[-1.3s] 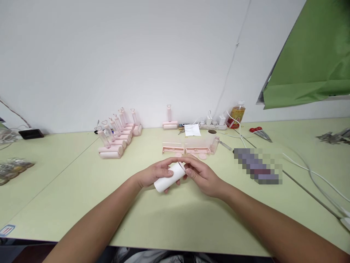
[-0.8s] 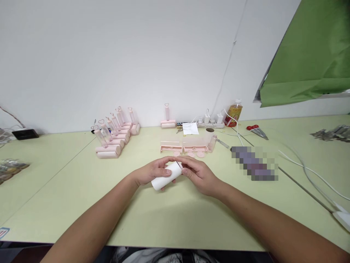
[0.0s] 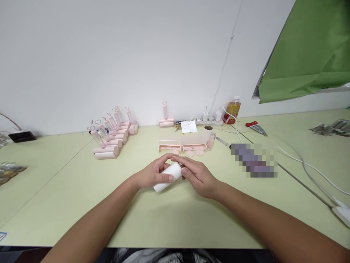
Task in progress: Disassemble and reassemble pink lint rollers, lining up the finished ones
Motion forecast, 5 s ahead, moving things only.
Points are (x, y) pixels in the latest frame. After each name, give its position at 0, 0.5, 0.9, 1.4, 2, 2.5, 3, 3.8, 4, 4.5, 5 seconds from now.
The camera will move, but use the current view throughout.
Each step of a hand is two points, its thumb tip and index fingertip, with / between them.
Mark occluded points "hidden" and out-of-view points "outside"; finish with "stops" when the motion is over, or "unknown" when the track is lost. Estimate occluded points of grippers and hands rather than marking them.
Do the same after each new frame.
white adhesive roll: (167, 177) (159, 177) (151, 159) (153, 158) (160, 156) (169, 161) (171, 162) (169, 159) (173, 159) (178, 160) (177, 162)
round pink end cap: (179, 165) (164, 158) (150, 145) (150, 145) hidden hidden hidden hidden hidden (165, 160) (163, 160)
left hand: (175, 178)/(180, 160) (170, 167)/(170, 145) (153, 149)/(154, 146) (155, 146)/(155, 143) (155, 150)/(151, 149) (167, 157)/(160, 155) (169, 158)/(163, 156) (166, 155)/(162, 152) (169, 156)/(165, 154) (175, 160)/(174, 157) (174, 159)/(171, 157)
right hand: (182, 171)/(171, 158) (179, 182)/(172, 159) (174, 162)/(172, 159) (173, 166)/(179, 169) (186, 164)/(185, 164) (188, 166)/(186, 166) (184, 158)/(184, 155) (186, 153)/(183, 149) (186, 152)/(182, 152) (189, 149)/(184, 152) (193, 147)/(180, 152)

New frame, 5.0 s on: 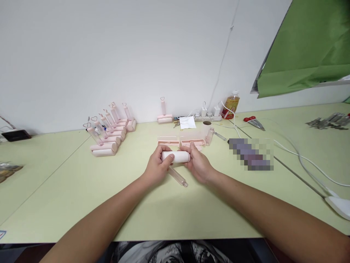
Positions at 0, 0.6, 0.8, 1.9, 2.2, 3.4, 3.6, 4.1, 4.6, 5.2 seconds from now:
white adhesive roll: (176, 157) (176, 157) (175, 158) (181, 151) (181, 151) (185, 144) (181, 148) (180, 151) (181, 152) (177, 161)
pink lint roller housing: (168, 142) (168, 142) (168, 142) (168, 142) (166, 145) (159, 141) (167, 143) (169, 144) (169, 146) (165, 153)
round pink end cap: (190, 157) (189, 157) (188, 157) (180, 149) (181, 147) (197, 137) (192, 139) (190, 140) (190, 141) (184, 148)
left hand: (173, 155)/(170, 153) (173, 155)/(171, 153) (173, 159)/(171, 151) (157, 150)/(159, 142) (156, 146)/(156, 148) (158, 143)/(158, 147) (164, 143)/(166, 152) (166, 147)/(170, 149) (169, 148)/(172, 150) (167, 150)/(170, 148)
right hand: (192, 142)/(179, 148) (191, 142)/(180, 143) (187, 145)/(181, 140) (183, 149)/(178, 149) (184, 148)/(179, 150) (200, 136)/(179, 140) (196, 138)/(174, 146) (192, 140)/(169, 150) (192, 141)/(170, 151) (187, 148)/(168, 158)

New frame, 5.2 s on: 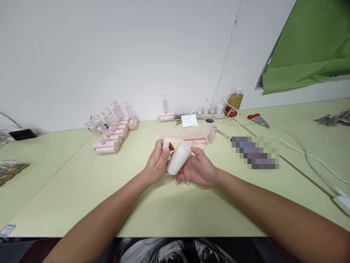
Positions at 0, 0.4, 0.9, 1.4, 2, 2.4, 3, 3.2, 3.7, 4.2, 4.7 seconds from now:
white adhesive roll: (179, 159) (181, 160) (179, 170) (177, 176) (175, 180) stops
pink lint roller housing: (166, 151) (169, 153) (170, 164) (168, 169) (171, 169) (164, 177) stops
round pink end cap: (185, 146) (187, 147) (186, 158) (181, 165) (177, 161) (175, 158) (175, 161) stops
left hand: (169, 148)/(172, 146) (171, 151)/(174, 147) (178, 160)/(174, 158) (183, 172)/(171, 166) (186, 168)/(176, 163) (174, 151)/(175, 157) (176, 153)/(179, 161) stops
right hand: (189, 146)/(170, 156) (189, 145)/(169, 154) (184, 153)/(167, 164) (181, 160)/(165, 171) (177, 162)/(166, 168) (179, 154)/(159, 167) (178, 154)/(159, 174) stops

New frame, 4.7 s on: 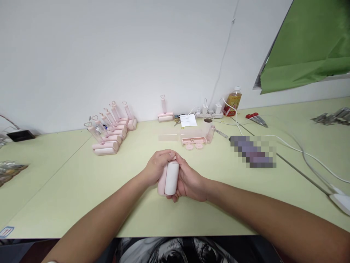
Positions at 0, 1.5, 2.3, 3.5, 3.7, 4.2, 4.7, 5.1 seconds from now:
white adhesive roll: (172, 178) (176, 173) (149, 152) (157, 162) (153, 161) (153, 161) (155, 162) (156, 162)
pink lint roller housing: (162, 178) (167, 173) (156, 150) (164, 160) (161, 159) (160, 161) (162, 163) (163, 164)
round pink end cap: (173, 161) (178, 154) hidden hidden hidden hidden hidden hidden
left hand: (176, 154)/(180, 161) (168, 147)/(180, 150) (154, 138)/(150, 136) (162, 146)/(164, 147) (160, 146)/(162, 143) (161, 148)/(162, 143) (165, 151)/(164, 145) (167, 152)/(165, 147)
right hand: (176, 155)/(158, 176) (180, 151)/(161, 171) (176, 172)/(173, 163) (172, 170)/(170, 166) (178, 170)/(180, 169) (172, 169)/(175, 169) stops

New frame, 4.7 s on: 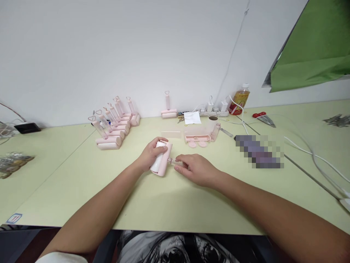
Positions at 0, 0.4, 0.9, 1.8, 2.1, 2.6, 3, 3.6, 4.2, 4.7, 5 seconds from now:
white adhesive roll: (157, 158) (159, 159) (160, 160) (165, 161) (166, 159) (166, 157) (166, 156) (168, 153) (169, 152) (166, 133) (168, 123)
pink lint roller housing: (165, 159) (166, 160) (167, 161) (171, 165) (172, 163) (172, 161) (172, 160) (173, 158) (170, 148) (165, 127) (168, 118)
translucent pink handle with heart loop: (178, 164) (178, 165) (179, 165) (183, 168) (185, 167) (181, 167) (182, 167) (182, 165) (178, 147) (163, 117) (166, 108)
translucent roller cover: (171, 134) (171, 134) (171, 134) (171, 134) (170, 135) (154, 145) (159, 150) (167, 151) (169, 154) (166, 134) (168, 124)
left hand: (168, 148)/(167, 142) (170, 149)/(168, 144) (171, 150)/(169, 145) (176, 131)/(174, 125) (168, 140)/(167, 131) (154, 143)/(155, 145) (159, 147)/(163, 146) (170, 153)/(171, 148) (164, 158)/(165, 145) (163, 137)/(159, 129) (165, 127)/(160, 119)
right hand: (176, 167)/(178, 167) (177, 168)/(178, 166) (177, 168)/(179, 169) (175, 169)/(179, 173) (177, 169)/(182, 172) (177, 167)/(184, 170) (177, 166)/(184, 169) (177, 164)/(182, 168) (183, 147)/(175, 157) (174, 159)/(171, 164) (172, 162)/(170, 166)

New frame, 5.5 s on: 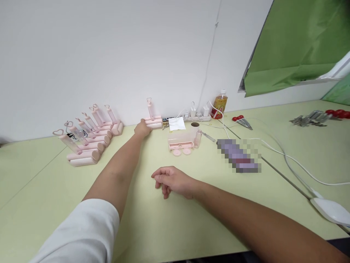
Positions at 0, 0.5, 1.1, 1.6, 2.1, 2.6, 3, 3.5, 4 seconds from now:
white adhesive roll: (195, 131) (195, 131) (195, 131) (195, 131) (196, 130) (194, 129) (160, 141) (156, 166) (155, 165)
left hand: (152, 130)/(145, 122) (148, 133)/(138, 126) (159, 170)/(155, 161) (158, 175)/(156, 163) (159, 176)/(158, 163) (158, 176)/(158, 164) (160, 168)/(155, 151) (162, 174)/(159, 163) (161, 173)/(158, 163)
right hand: (155, 178)/(153, 181) (155, 180)/(153, 181) (193, 135)/(193, 127) (189, 138)/(191, 127) (192, 130)/(193, 130) (192, 126)/(193, 131) (174, 130)/(170, 133) (180, 157)/(175, 156) (174, 172)/(176, 172)

